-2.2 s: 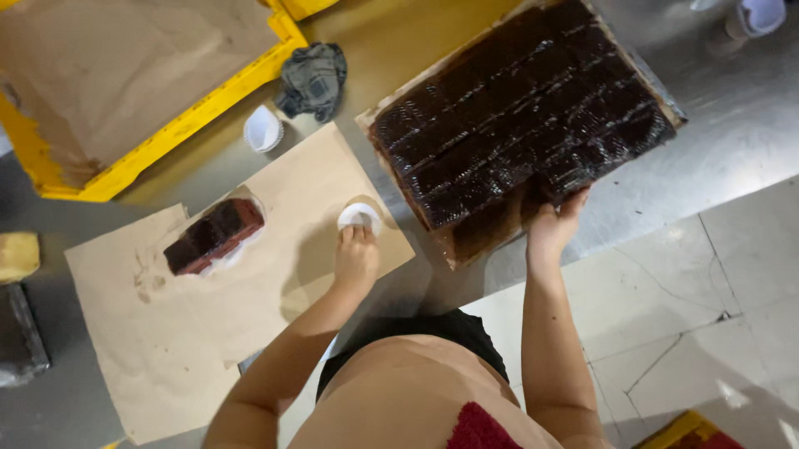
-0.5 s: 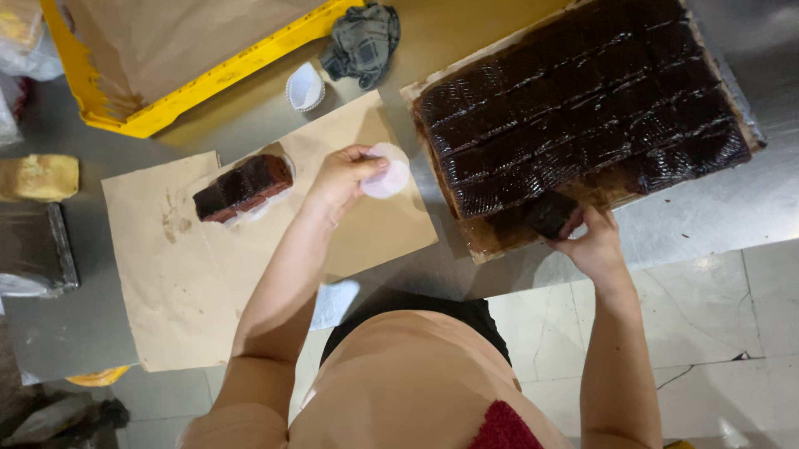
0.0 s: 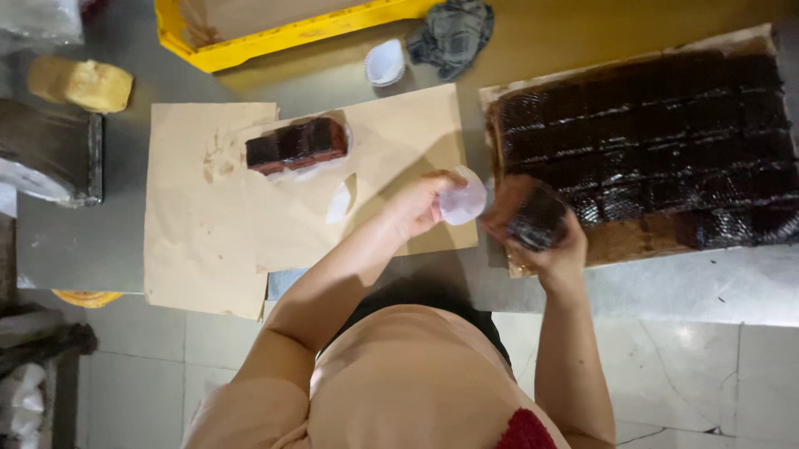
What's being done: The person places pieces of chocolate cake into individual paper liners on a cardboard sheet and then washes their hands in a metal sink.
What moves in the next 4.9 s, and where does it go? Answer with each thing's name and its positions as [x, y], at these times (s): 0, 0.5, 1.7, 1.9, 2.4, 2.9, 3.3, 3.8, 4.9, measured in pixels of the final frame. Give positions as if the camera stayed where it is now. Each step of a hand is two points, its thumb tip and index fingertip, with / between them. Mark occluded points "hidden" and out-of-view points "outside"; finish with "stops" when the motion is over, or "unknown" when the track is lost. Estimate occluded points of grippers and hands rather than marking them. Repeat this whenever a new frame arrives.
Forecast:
chocolate cake piece: [527, 213] [382, 207] [309, 147] [310, 154] [317, 143] [323, 115] stops
chocolate cake piece: [519, 210] [519, 210] [519, 210] [519, 210] [519, 210] [519, 210] [519, 210] [496, 181] [529, 217]
white paper liner: [461, 196] [350, 210] [330, 175] [330, 182] [335, 173] [337, 159] [338, 148] stops
white paper liner: [340, 202] [340, 202] [340, 202] [340, 202] [340, 202] [340, 202] [278, 212] [267, 214] [275, 196]
left hand: [454, 184]/[463, 182] [398, 181]/[429, 186] [256, 161]/[264, 157] [260, 156]/[268, 154] [266, 152]/[271, 153] [412, 107]/[405, 79] [323, 249]/[326, 239] [306, 228]/[296, 225] [298, 209]/[295, 203]
right hand: [511, 246]/[537, 203] [446, 236]/[454, 188] [393, 192]/[420, 144] [394, 195]/[420, 148] [393, 196]/[421, 146] [443, 218]/[466, 183] [513, 258]/[534, 245] [488, 204]/[537, 202] [537, 225]/[567, 225]

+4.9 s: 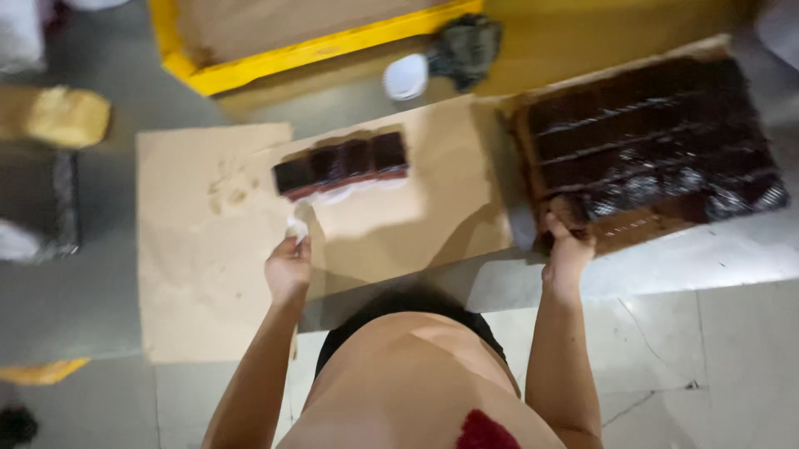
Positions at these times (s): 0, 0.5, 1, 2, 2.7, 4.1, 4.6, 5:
chocolate cake piece: [568, 211] [571, 205] [609, 201] [472, 230] [471, 162] [416, 140] stops
white paper liner: [297, 229] [476, 193] [538, 188] [455, 242] [471, 185] hidden [391, 141] [391, 141]
white paper liner: hidden hidden hidden hidden hidden hidden [310, 77] [330, 68]
left hand: [309, 238]/[304, 232] [459, 191]/[458, 188] [501, 187]/[501, 186] [420, 195]/[461, 199] [276, 177]/[278, 174] [469, 55]/[445, 29] [313, 85]/[305, 83] [325, 65]/[316, 51]
right hand: [552, 216]/[577, 211] [530, 208]/[571, 205] [538, 232]/[575, 195] [472, 252]/[471, 201] [469, 190]/[496, 135] [556, 242]/[570, 205] [577, 202]/[595, 172] [572, 235]/[590, 214]

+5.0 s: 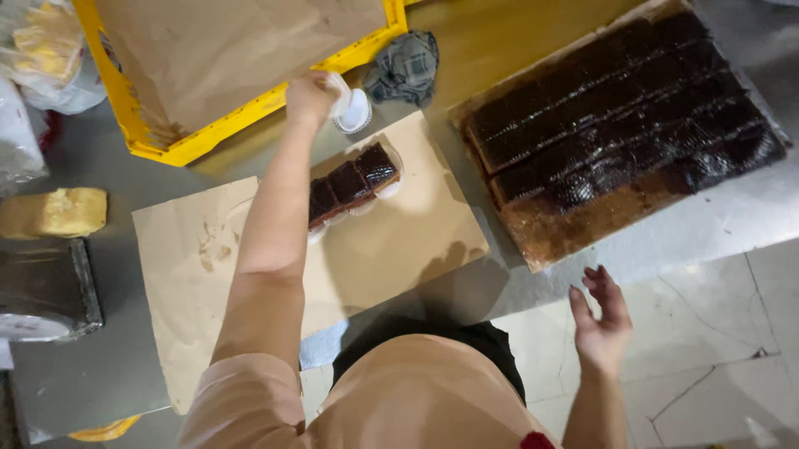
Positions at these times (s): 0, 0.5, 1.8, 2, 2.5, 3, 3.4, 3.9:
chocolate cake piece: [572, 191] [601, 254] [479, 272] [427, 289] [339, 252] [355, 218] [328, 195] [328, 195]
chocolate cake piece: [518, 182] [518, 182] [518, 182] [518, 182] [518, 182] [518, 182] [518, 182] [461, 105]
white paper liner: [336, 95] [411, 204] [441, 278] [406, 301] [330, 278] hidden hidden hidden
left hand: [330, 92]/[322, 77] [409, 195]/[408, 192] [428, 254]/[451, 253] [360, 279]/[404, 276] [270, 253]/[300, 239] [256, 229]/[266, 208] [374, 110]/[362, 107] [332, 49]/[323, 46]
right hand: [575, 291]/[598, 269] [551, 242]/[608, 232] [473, 304]/[485, 247] [430, 321]/[426, 268] [334, 276]/[338, 232] [330, 254]/[345, 210] [402, 237]/[422, 203] [451, 173]/[506, 157]

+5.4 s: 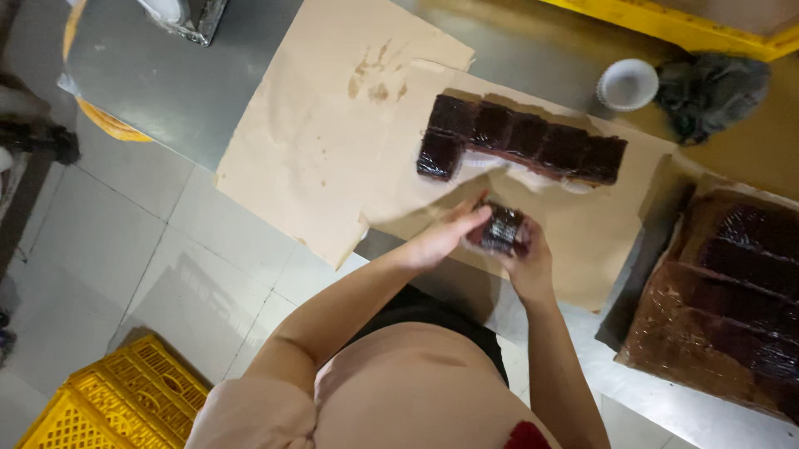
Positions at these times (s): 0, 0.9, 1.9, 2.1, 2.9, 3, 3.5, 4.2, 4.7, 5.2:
chocolate cake piece: [602, 160] [602, 160] [627, 101] [582, 145] stops
chocolate cake piece: [501, 229] [455, 174] stops
chocolate cake piece: [722, 299] [722, 299] [722, 299] [722, 299] [722, 299] [722, 299] [630, 248] [579, 238] [514, 215] [488, 184]
white paper liner: [483, 241] [489, 154] [489, 154] [489, 154] [489, 154] [489, 154] [489, 154] [489, 154] [489, 154] hidden
white paper liner: hidden hidden hidden hidden [538, 42] [540, 52] [581, 162] [576, 230] [498, 225] [477, 207]
left hand: [483, 209]/[494, 198] [391, 88]/[398, 81] [424, 27]/[430, 23] [425, 38]/[419, 28] [531, 67]/[527, 61] [540, 71]/[534, 59] [590, 152]/[589, 145] [592, 202]/[599, 207] [514, 194]/[520, 180] [373, 150]/[376, 145]
right hand: [493, 251]/[519, 215] [618, 184]/[651, 161] [647, 119]/[662, 108] [661, 134]/[681, 124] [637, 274]/[666, 276] [644, 262]/[682, 271] [649, 243]/[690, 269] [595, 264]/[644, 235] [507, 237]/[534, 200] [478, 202]/[526, 171]

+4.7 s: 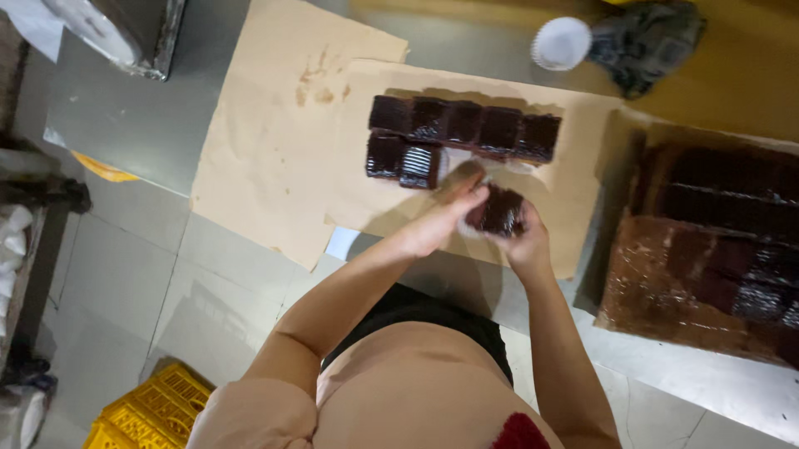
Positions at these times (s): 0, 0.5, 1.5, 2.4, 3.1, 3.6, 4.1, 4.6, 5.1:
chocolate cake piece: [498, 211] [439, 175] [671, 48] stops
chocolate cake piece: [680, 203] [680, 203] [680, 203] [778, 162] [791, 172] [777, 185] [763, 184] [748, 215] [773, 172]
white paper liner: [474, 222] [454, 206] hidden hidden hidden hidden hidden hidden hidden
white paper liner: hidden hidden [530, 20] [577, 156] [591, 177] [601, 178] [600, 180] [600, 173] [596, 192]
left hand: [482, 190]/[491, 176] [345, 160]/[351, 154] [534, 53]/[524, 47] [580, 153]/[579, 144] [595, 176]/[594, 173] [609, 168]/[604, 166] [610, 170]/[606, 169] [609, 168]/[602, 164] [605, 173]/[608, 173]
right hand: [486, 233]/[510, 195] [454, 202]/[498, 166] [656, 232]/[690, 229] [674, 182]/[686, 181] [668, 178]/[735, 202] [676, 191]/[723, 206] [665, 193]/[718, 209] [659, 231]/[715, 236] [636, 221]/[705, 193]

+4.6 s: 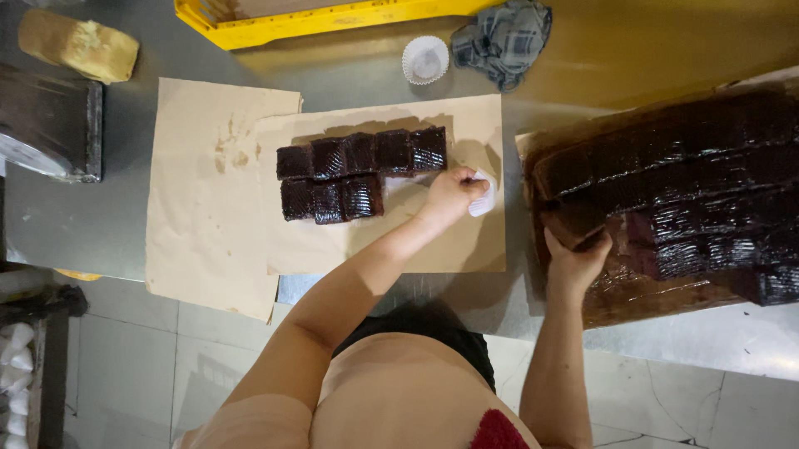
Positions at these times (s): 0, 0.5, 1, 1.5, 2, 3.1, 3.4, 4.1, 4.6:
chocolate cake piece: [576, 221] [530, 217] [489, 212] [491, 211] [484, 215] [454, 215] [446, 207] [440, 190] [430, 176]
white paper liner: [481, 192] [475, 216] [464, 208] [469, 203] [459, 208] [442, 206] [438, 198] hidden hidden
left hand: [485, 187]/[481, 183] [476, 198]/[480, 195] [450, 190]/[480, 191] [451, 189]/[484, 187] [444, 192]/[478, 190] [447, 216]/[441, 196] [429, 243]/[432, 235] [426, 241]/[437, 231] [410, 171]/[412, 161]
right hand: [546, 230]/[595, 220] [504, 241]/[549, 201] [470, 240]/[511, 192] [471, 234]/[517, 194] [471, 243]/[509, 191] [451, 235]/[465, 200] [453, 230]/[465, 196] [449, 213]/[463, 173] [465, 219]/[479, 177]

